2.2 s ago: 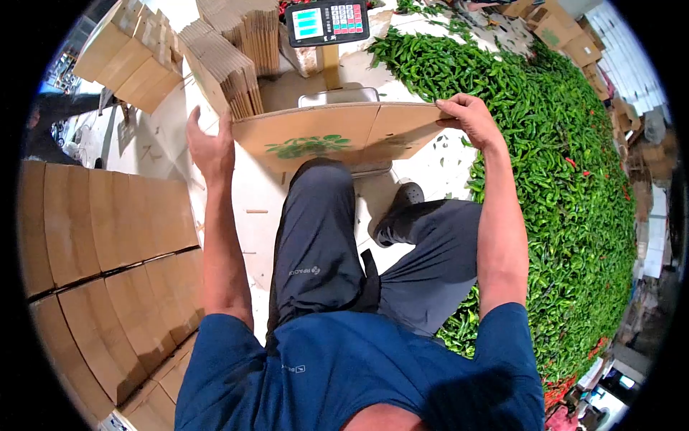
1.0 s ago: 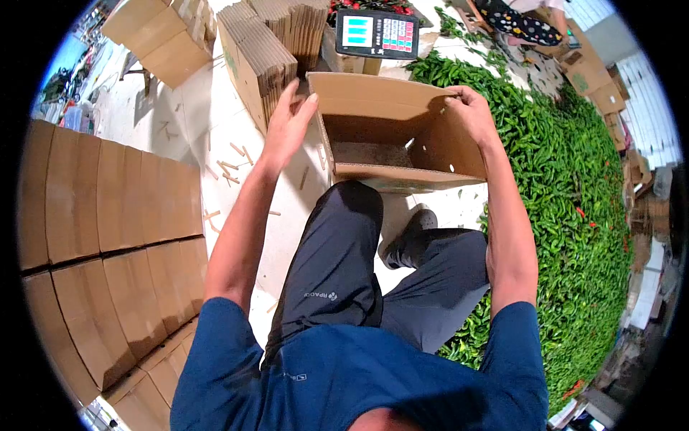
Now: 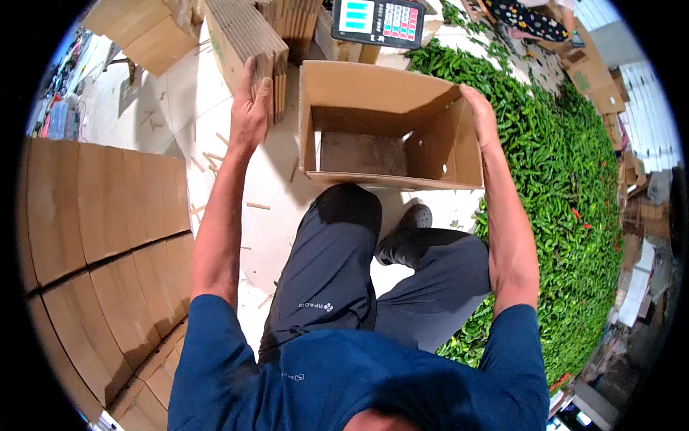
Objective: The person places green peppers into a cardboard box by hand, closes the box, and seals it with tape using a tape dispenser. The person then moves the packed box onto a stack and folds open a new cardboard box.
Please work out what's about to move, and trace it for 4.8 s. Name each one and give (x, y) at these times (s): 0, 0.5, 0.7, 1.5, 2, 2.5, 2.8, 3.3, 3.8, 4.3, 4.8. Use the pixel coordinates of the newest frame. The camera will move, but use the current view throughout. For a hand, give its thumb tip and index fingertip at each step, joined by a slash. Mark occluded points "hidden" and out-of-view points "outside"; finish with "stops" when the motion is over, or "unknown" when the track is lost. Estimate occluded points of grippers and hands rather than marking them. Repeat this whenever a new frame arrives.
brown cardboard box with green print: (388, 127) (374, 135) (373, 138) (378, 134) (375, 124) (375, 123) (375, 125) (366, 128) stops
yellow tape dispenser: hidden hidden hidden hidden hidden hidden hidden (425, 140) (451, 134) (430, 107) (427, 103)
left hand: (269, 83)/(256, 59) (353, 102)/(365, 73) (341, 137)/(349, 123) (329, 114)/(309, 92) (332, 97)/(311, 75) (335, 98)/(315, 64) (406, 136)/(402, 95) (404, 140)/(398, 97) (403, 138)/(397, 96) (399, 137)/(395, 94) (384, 83)/(396, 95)
right hand: (463, 88)/(452, 90) (421, 115)/(456, 95) (470, 149)/(458, 119) (427, 110)/(447, 97) (429, 98)/(450, 86) (427, 99)/(447, 89) (429, 101)/(447, 89) (430, 152)/(440, 154) (459, 137)/(464, 132) (438, 125)/(452, 102) (434, 120)/(450, 99)

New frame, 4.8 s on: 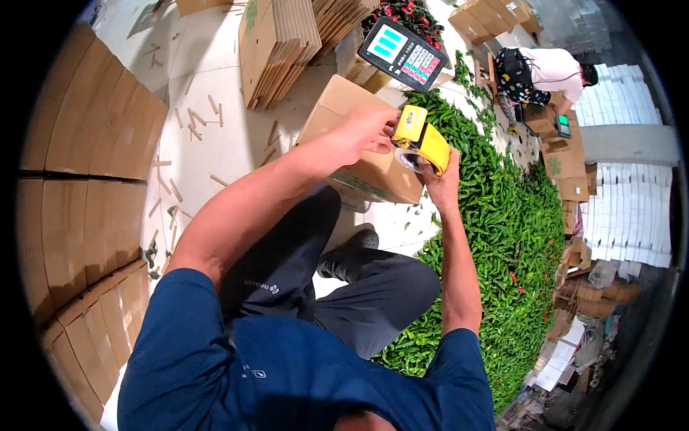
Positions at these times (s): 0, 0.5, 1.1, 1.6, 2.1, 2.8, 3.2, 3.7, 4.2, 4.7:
brown cardboard box with green print: (357, 142) (357, 142) (357, 142) (357, 142) (357, 142) (357, 142) (341, 150) (350, 152) (331, 138) (323, 128)
yellow tape dispenser: (420, 142) (414, 138) (400, 133) (387, 131) (378, 125) (375, 120) (377, 123) (383, 126) stops
left hand: (398, 112)/(402, 126) (388, 108)/(392, 115) (294, 60)/(294, 69) (279, 81)/(282, 90) (266, 86)/(271, 92) (263, 89)/(267, 96) (292, 113)/(296, 121) (299, 132)/(295, 134) (325, 87)/(333, 73) (318, 116)/(318, 73)
right hand: (421, 157)/(440, 145) (420, 156)/(439, 140) (411, 154)/(425, 145) (400, 150)/(416, 135) (390, 142)/(406, 132) (386, 137)/(406, 126) (386, 142)/(405, 127) (396, 143)/(406, 131) (396, 145)/(403, 136) (392, 150)/(405, 133)

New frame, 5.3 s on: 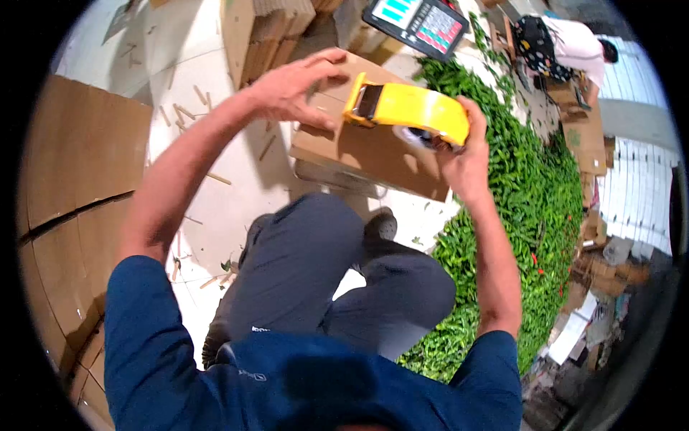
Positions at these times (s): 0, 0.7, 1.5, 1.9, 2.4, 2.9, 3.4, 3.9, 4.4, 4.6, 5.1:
brown cardboard box with green print: (368, 131) (386, 130) (395, 139) (400, 141) (389, 136) (345, 117) (339, 111) (375, 118) (383, 125) (383, 125) (376, 118)
yellow tape dispenser: (409, 112) (452, 162) (408, 148) (429, 160) (431, 182) (405, 182) stops
small cardboard strip: hidden hidden hidden hidden hidden hidden hidden hidden (320, 137) (250, 113) hidden
left hand: (329, 124)/(342, 73) (348, 124)/(355, 63) (458, 185)/(482, 148) (462, 175)/(474, 153) (459, 151)/(475, 133) (313, 78)/(314, 70) (288, 125)/(294, 125) (308, 117)/(312, 146) (316, 143)/(301, 141) (253, 120)/(243, 107) (342, 109)/(316, 78)
right hand: (439, 138)/(460, 100) (447, 178)/(461, 163) (423, 173)/(424, 158) (413, 177)/(413, 170) (440, 181)/(441, 183) (466, 145)/(458, 126) (435, 160)/(406, 170) (453, 171)/(430, 167) (441, 165)/(436, 161) (441, 169)/(436, 163) (435, 172)/(431, 159)

